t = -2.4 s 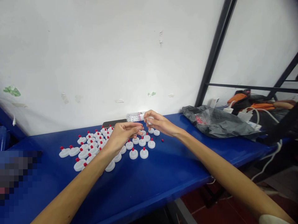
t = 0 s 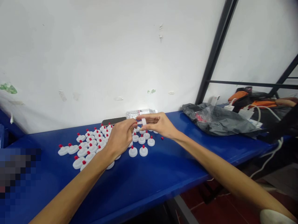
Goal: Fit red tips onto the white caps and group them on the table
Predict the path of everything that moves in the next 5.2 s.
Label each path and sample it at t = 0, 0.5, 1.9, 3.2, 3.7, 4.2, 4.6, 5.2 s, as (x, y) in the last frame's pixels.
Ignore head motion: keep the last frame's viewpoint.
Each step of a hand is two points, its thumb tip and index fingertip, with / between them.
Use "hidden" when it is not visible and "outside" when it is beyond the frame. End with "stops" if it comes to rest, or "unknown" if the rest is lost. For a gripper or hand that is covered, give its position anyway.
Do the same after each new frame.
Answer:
white plastic spout cap: (144, 122) (144, 121) (157, 122) (165, 123) (164, 131) hidden hidden hidden
small red tip: (162, 138) (162, 138) (162, 138) (162, 138) (161, 139) (155, 138) (151, 135) (145, 132)
small red tip: (137, 123) hidden (131, 136) (131, 129) hidden hidden hidden hidden
left hand: (135, 124)/(136, 132) (136, 122)/(134, 132) (134, 141)/(134, 146) (136, 130)/(138, 130) (137, 132)/(138, 135) (137, 132)/(139, 135) (147, 133)/(147, 131) (144, 130)/(143, 132)
right hand: (141, 130)/(136, 117) (140, 128)/(135, 117) (161, 122)/(152, 121) (162, 122)/(164, 127) (160, 142)/(168, 137) (157, 140)/(160, 141) (146, 133)/(152, 136) (144, 127)/(145, 129)

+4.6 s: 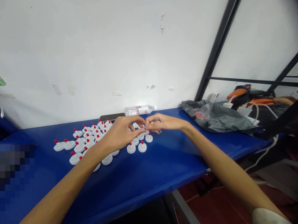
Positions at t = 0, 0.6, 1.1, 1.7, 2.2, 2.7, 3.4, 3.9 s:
small red tip: (150, 132) (144, 128) (138, 124) (137, 124) (139, 120) (138, 120) (134, 119) hidden
left hand: (146, 129)/(146, 127) (143, 126)/(142, 128) (137, 125)/(134, 127) (136, 125)/(133, 126) (137, 121)/(135, 123) (133, 122)/(134, 127) (133, 116)/(130, 126) (131, 119)/(131, 124)
right hand: (145, 129)/(151, 132) (143, 123)/(144, 125) (141, 127)/(137, 110) (140, 129)/(135, 115) (141, 127)/(145, 116) (140, 128)/(145, 117) (135, 125)/(141, 118) (142, 115)/(141, 115)

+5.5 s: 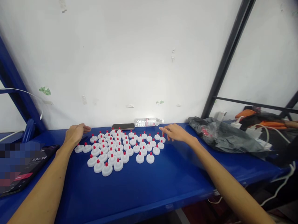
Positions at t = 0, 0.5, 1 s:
white cap with red tip: (79, 149) (90, 146) (90, 147)
white cap with red tip: (87, 148) (99, 145) (99, 146)
left hand: (88, 123)/(91, 129) (98, 120)/(107, 127) (84, 122)/(93, 126)
right hand: (160, 128)/(164, 136) (155, 131)/(158, 139) (158, 129)/(161, 138)

